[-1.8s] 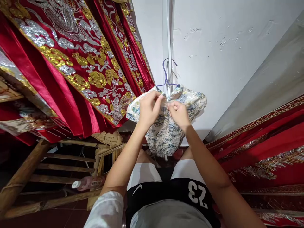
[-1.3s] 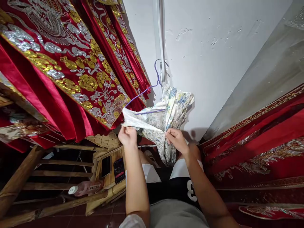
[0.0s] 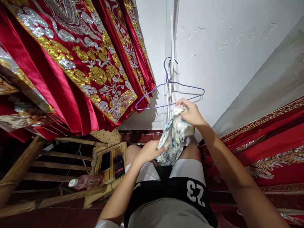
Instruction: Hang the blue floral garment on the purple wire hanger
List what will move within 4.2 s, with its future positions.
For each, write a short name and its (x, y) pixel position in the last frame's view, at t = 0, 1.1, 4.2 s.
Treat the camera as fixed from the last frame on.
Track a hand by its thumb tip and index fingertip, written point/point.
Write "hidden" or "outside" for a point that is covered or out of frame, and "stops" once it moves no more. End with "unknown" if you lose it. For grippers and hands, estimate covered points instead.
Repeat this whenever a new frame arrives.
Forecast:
blue floral garment: (174, 135) (165, 134) (168, 112)
purple wire hanger: (169, 92) (176, 97) (177, 87)
left hand: (167, 147)/(164, 150) (142, 102)/(147, 96) (146, 120)/(150, 119)
right hand: (180, 114)/(175, 109) (183, 118)/(180, 118) (209, 92)/(204, 96)

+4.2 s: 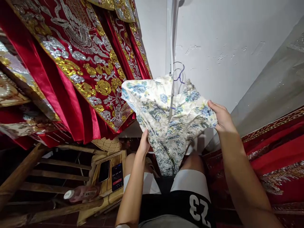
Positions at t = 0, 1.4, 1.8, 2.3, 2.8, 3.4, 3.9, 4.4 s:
blue floral garment: (169, 120) (168, 130) (168, 130) (170, 128) (173, 129) (174, 130) (178, 126) (171, 125)
left hand: (147, 128)/(151, 126) (172, 160)/(170, 149) (173, 161)/(170, 149) (169, 157)/(166, 153) (174, 157)/(173, 163) (169, 121)/(171, 113) (179, 109)/(178, 111) (129, 116)/(132, 117)
right hand: (207, 101)/(203, 104) (177, 149)/(184, 160) (178, 151)/(184, 161) (175, 156)/(176, 165) (181, 128)/(183, 134) (187, 106)/(187, 110) (179, 111)/(181, 115) (175, 142)/(180, 147)

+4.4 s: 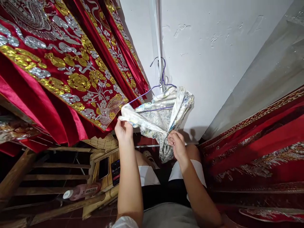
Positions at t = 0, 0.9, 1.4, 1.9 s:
blue floral garment: (164, 119) (169, 157) (169, 143) (162, 137)
left hand: (119, 113)/(123, 113) (167, 138)/(167, 137) (162, 164)/(157, 167) (138, 139)/(137, 140)

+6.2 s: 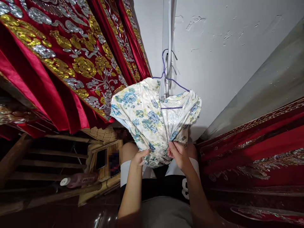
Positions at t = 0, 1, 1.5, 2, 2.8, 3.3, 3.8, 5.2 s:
blue floral garment: (157, 120) (170, 116) (164, 116) (166, 118) (165, 115) (171, 127) (175, 149) (164, 131)
left hand: (157, 145)/(158, 141) (166, 147)/(168, 149) (166, 144)/(167, 147) (170, 94)/(173, 89) (121, 110)/(127, 109) (146, 129)/(148, 133) (178, 144)/(182, 139) (142, 125)/(139, 129)
right hand: (168, 142)/(169, 153) (164, 142)/(165, 152) (173, 87)/(169, 97) (173, 94)/(170, 106) (169, 134)/(170, 144) (178, 138)/(181, 148) (175, 133)/(171, 139) (192, 107)/(190, 110)

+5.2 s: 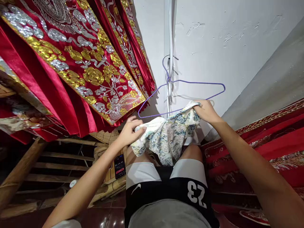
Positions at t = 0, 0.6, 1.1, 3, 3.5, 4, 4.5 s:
blue floral garment: (167, 133) (164, 129) (173, 126) (169, 111) (133, 165) (172, 118) (171, 125)
purple wire hanger: (176, 94) (173, 94) (170, 90) (139, 77) (142, 135) (172, 94) (172, 94)
left hand: (146, 128)/(143, 131) (144, 101)/(147, 100) (143, 107)/(150, 106) (135, 89)/(132, 96) (169, 110)/(176, 124) (145, 125)/(154, 122) (156, 145)/(153, 137)
right hand: (194, 108)/(193, 112) (186, 115)/(182, 117) (203, 103)/(208, 88) (202, 79)/(186, 79) (179, 128)/(178, 131) (222, 93)/(216, 99) (217, 108)/(211, 110)

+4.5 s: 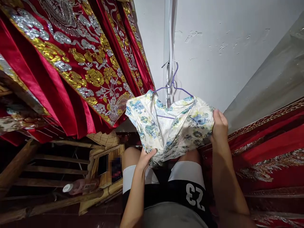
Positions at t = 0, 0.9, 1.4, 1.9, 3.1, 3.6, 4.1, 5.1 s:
blue floral garment: (170, 127) (163, 126) (169, 122) (172, 122) (166, 119) (178, 134) (171, 157) (171, 134)
purple wire hanger: (171, 96) (171, 96) (171, 96) (171, 96) (171, 96) (171, 96) (171, 96) (183, 98)
left hand: (155, 147)/(152, 139) (165, 150)/(162, 147) (167, 151)/(168, 150) (166, 151)/(167, 156) (124, 116)/(127, 113) (163, 134)/(164, 136) (174, 144)/(172, 136) (136, 125)/(144, 121)
right hand: (214, 111)/(208, 113) (170, 150)/(176, 157) (165, 150)/(168, 156) (175, 101)/(175, 107) (170, 133)/(173, 139) (186, 138)/(187, 143) unknown

